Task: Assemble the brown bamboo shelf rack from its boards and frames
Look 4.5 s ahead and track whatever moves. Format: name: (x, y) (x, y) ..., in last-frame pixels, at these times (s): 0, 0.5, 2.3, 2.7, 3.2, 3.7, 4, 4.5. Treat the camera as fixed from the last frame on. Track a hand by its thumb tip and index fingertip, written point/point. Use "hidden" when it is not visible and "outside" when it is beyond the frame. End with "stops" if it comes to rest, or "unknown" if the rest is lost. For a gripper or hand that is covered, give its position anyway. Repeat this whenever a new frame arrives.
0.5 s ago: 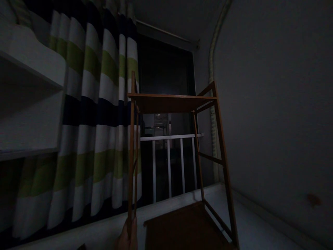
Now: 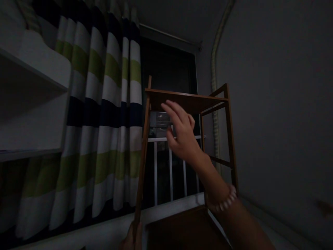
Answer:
brown bamboo shelf rack: hidden (183, 171) (183, 169) (181, 169) (179, 170) (183, 165) (181, 164) (181, 159)
right hand: (173, 126)/(162, 106) (170, 98)/(164, 96) (155, 97)/(155, 95) (154, 97)/(154, 98) (165, 99)/(160, 82) (236, 142)/(249, 127) (237, 189)/(246, 175) (240, 227)/(245, 210)

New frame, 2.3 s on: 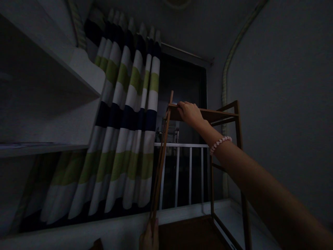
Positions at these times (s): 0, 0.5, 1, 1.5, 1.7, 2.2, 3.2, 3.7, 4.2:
brown bamboo shelf rack: (198, 174) (196, 173) (196, 174) (195, 170) (194, 169) (193, 165) (194, 166) (193, 165) (191, 162)
left hand: (154, 223)/(158, 219) (154, 224)/(157, 218) (158, 221)/(158, 217) (160, 221)/(158, 222) (162, 216)/(155, 218) (157, 219)/(158, 214) (156, 217)/(158, 233) (155, 217)/(158, 233) unknown
right hand: (179, 109)/(178, 107) (178, 109)/(177, 109) (188, 112)/(185, 98) (248, 154)/(261, 142) (248, 199)/(256, 187) (249, 238)/(254, 222) (244, 240)/(241, 237) (243, 242)/(240, 239) (242, 241)/(239, 241)

